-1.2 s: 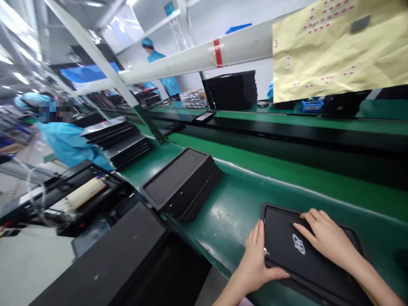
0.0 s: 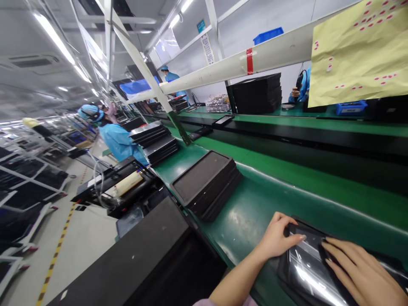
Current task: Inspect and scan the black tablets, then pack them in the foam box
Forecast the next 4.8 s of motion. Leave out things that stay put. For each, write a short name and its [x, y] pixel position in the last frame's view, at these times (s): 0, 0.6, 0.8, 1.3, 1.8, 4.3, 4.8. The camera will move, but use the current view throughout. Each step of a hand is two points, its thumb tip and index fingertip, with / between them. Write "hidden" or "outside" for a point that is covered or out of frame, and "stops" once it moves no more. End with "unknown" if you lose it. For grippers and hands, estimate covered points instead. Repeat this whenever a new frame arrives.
black tablet: [331, 272] [335, 270] [336, 269] [335, 267] [339, 270] outside outside
left hand: [306, 242]/[300, 225] [307, 243]/[306, 228] [308, 243]/[307, 228] [306, 243]/[302, 226] [302, 233]/[301, 224] unknown
right hand: [328, 262]/[319, 244] [312, 241]/[309, 231] [312, 241]/[308, 231] [312, 240]/[307, 230] [361, 248]/[353, 236] outside unknown

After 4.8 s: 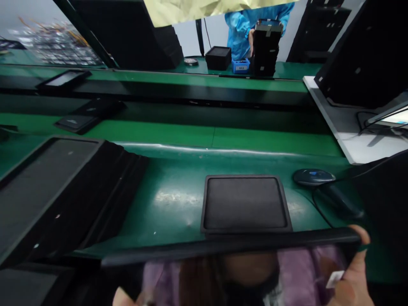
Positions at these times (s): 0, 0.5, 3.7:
black tablet: [260, 247] [224, 251] [244, 202]

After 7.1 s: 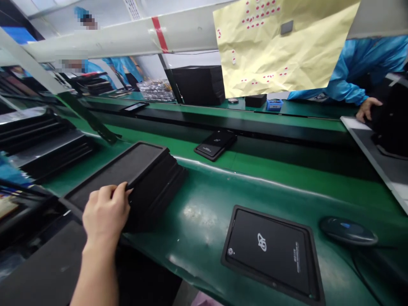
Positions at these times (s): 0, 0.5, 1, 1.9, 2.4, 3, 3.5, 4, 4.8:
black tablet: [215, 142] [215, 142] [215, 142] [238, 154] [262, 209] [266, 225] [270, 228] [282, 218] [271, 227]
black foam tray: [215, 145] [215, 145] [215, 145] [240, 157] [262, 217] [262, 230] [264, 235] [271, 244] [272, 242]
left hand: [132, 189]/[122, 184] [197, 179]/[191, 172] [224, 157]/[221, 159] [240, 170]/[237, 171] [281, 258]/[274, 256] [256, 271]/[242, 218] [257, 262]/[237, 214] [227, 238]/[229, 221] [249, 204]/[247, 196]

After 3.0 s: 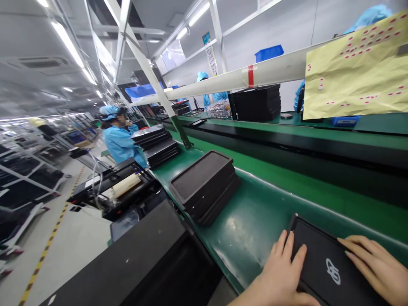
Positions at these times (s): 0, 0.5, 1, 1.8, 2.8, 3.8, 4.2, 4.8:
black tablet: [331, 270] [338, 277] [364, 270] [338, 277] [344, 279] [338, 269] [346, 267] [379, 302]
black foam tray: [330, 274] [335, 282] [352, 299] stops
left hand: outside/[305, 245] outside/[298, 239] [286, 261]/[288, 243] [314, 232]/[311, 221] [313, 231]/[310, 222] [314, 227]/[310, 221] [315, 226]/[319, 221] [310, 227]/[314, 210]
right hand: [348, 258]/[336, 246] [325, 250]/[333, 250] [358, 282]/[340, 271] [322, 231]/[318, 225] [321, 232]/[316, 225] outside outside outside

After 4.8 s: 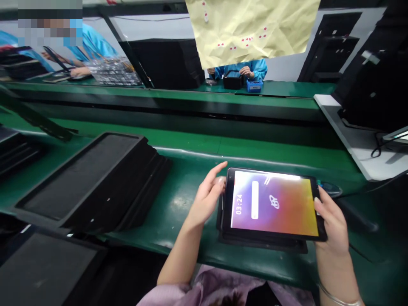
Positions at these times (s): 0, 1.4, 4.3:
black tablet: [274, 204] [285, 236] [251, 237]
left hand: [225, 182]/[230, 167] [218, 217]/[255, 182] [212, 200]/[212, 191]
right hand: [311, 198]/[309, 183] [309, 214]/[305, 202] [295, 288]/[292, 216]

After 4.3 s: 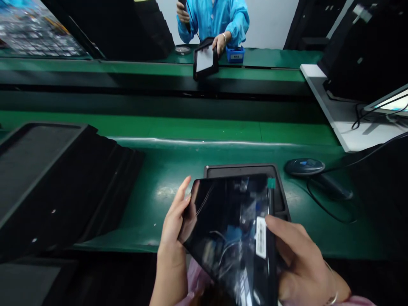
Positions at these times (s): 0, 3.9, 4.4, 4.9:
black tablet: [233, 234] [236, 250] [263, 223] [255, 217]
left hand: [191, 194]/[191, 183] [198, 209]/[202, 194] [215, 234]/[214, 198] [243, 225]/[249, 212]

